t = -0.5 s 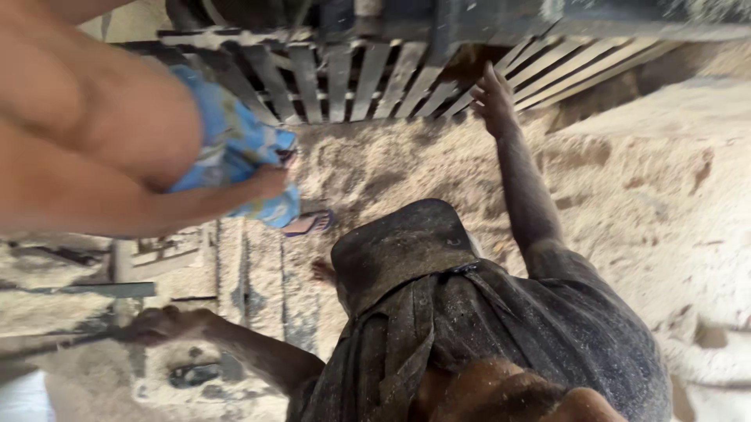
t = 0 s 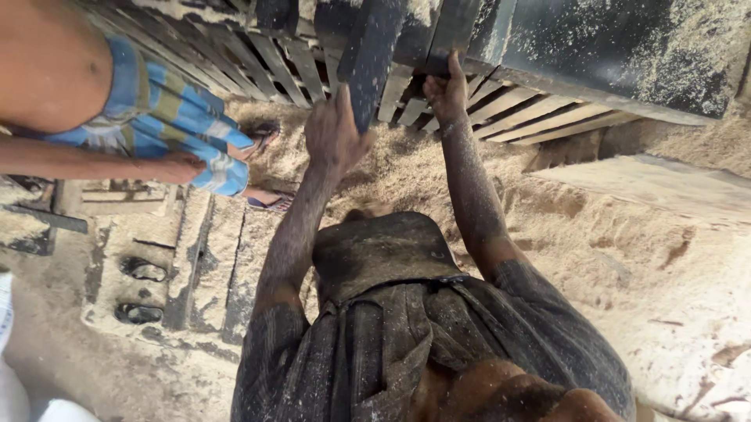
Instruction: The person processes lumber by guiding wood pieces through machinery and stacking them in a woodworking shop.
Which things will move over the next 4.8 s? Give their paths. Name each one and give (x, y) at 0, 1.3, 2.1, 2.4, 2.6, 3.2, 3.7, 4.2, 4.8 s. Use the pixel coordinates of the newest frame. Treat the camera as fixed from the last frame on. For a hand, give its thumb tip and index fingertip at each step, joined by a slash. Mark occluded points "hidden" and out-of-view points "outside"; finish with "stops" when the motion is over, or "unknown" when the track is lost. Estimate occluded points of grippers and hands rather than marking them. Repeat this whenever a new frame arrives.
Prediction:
long dark bar: (375, 53) (396, 40) outside outside stops
pale tapered wooden plank: hidden hidden hidden outside outside (477, 45) (465, 16) outside outside
left hand: (365, 121)/(344, 86) (374, 175)/(377, 157) (318, 39)/(322, 42) (357, 89)/(354, 100) (424, 106)/(420, 110) (443, 201)/(440, 182) (436, 174)/(441, 158) (434, 144)/(423, 116) (446, 62)/(444, 41)
right hand: (458, 52)/(440, 61) (462, 61)/(486, 43) (420, 11)/outside outside outside (437, 124)/(480, 59) (439, 93)/(481, 31) (441, 93)/(464, 49) (477, 28)/(501, 5)

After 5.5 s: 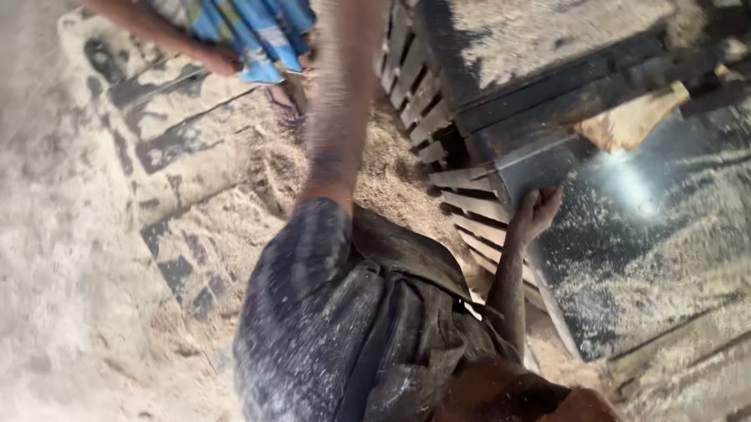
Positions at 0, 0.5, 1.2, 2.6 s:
left hand: (471, 54)/(467, 20) (391, 106)/(397, 119) (464, 26)/(458, 20) outside
right hand: (536, 196)/(559, 189) (564, 213)/(578, 215) (549, 166)/(566, 163) outside

